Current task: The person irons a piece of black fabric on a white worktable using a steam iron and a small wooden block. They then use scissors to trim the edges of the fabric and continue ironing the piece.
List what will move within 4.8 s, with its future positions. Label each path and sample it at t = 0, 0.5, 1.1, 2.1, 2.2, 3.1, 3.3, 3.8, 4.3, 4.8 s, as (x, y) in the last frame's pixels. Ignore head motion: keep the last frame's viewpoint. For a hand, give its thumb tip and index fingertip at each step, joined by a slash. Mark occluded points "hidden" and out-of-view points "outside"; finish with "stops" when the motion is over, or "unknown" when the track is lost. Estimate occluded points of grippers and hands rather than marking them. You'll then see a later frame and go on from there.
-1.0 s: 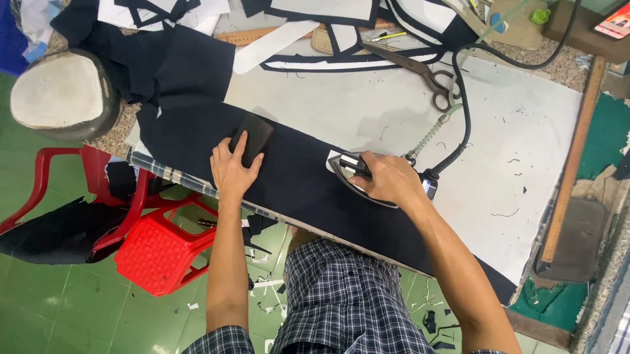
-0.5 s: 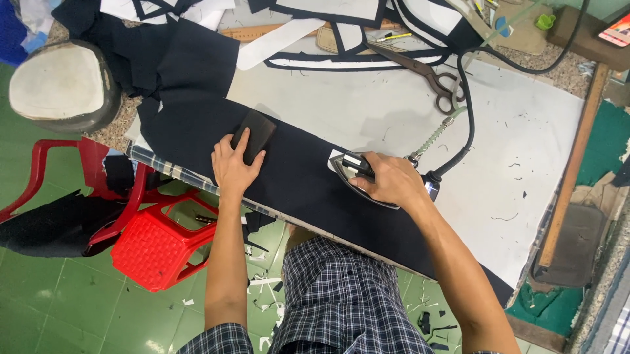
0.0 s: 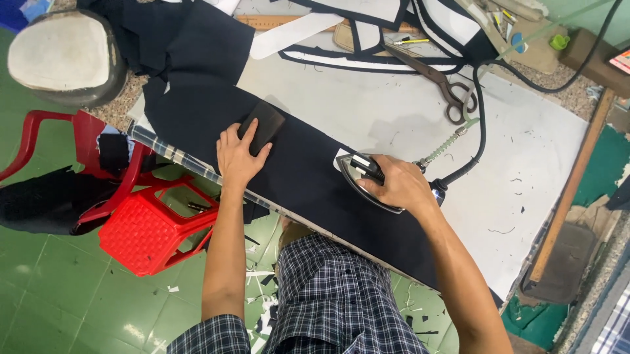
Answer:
steam iron: (383, 183) (381, 182) (361, 172) stops
small dark wooden block: (260, 127) (261, 137) (425, 207) stops
left hand: (269, 144)/(255, 121) (273, 155)/(257, 132) (429, 222)/(449, 208) (444, 226)/(444, 195) stops
right hand: (357, 184)/(372, 161) (361, 180)/(373, 159) (338, 166)/(337, 141) (334, 165)/(349, 153) stops

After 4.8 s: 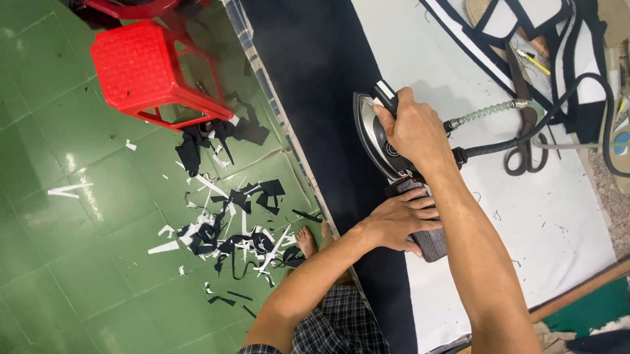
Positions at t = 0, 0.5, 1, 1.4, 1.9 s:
steam iron: (394, 140) (399, 135) (397, 108) (401, 89) (515, 176)
small dark wooden block: (420, 220) (418, 221) (407, 221) (404, 207) (382, 113)
left hand: (424, 255)/(447, 225) (413, 252)/(440, 227) (410, 242)/(431, 228) (422, 221)/(437, 210) (379, 135)/(399, 110)
right hand: (375, 109)/(398, 111) (379, 108)/(398, 113) (373, 87)/(392, 91) (371, 70)/(391, 65) (511, 158)/(540, 163)

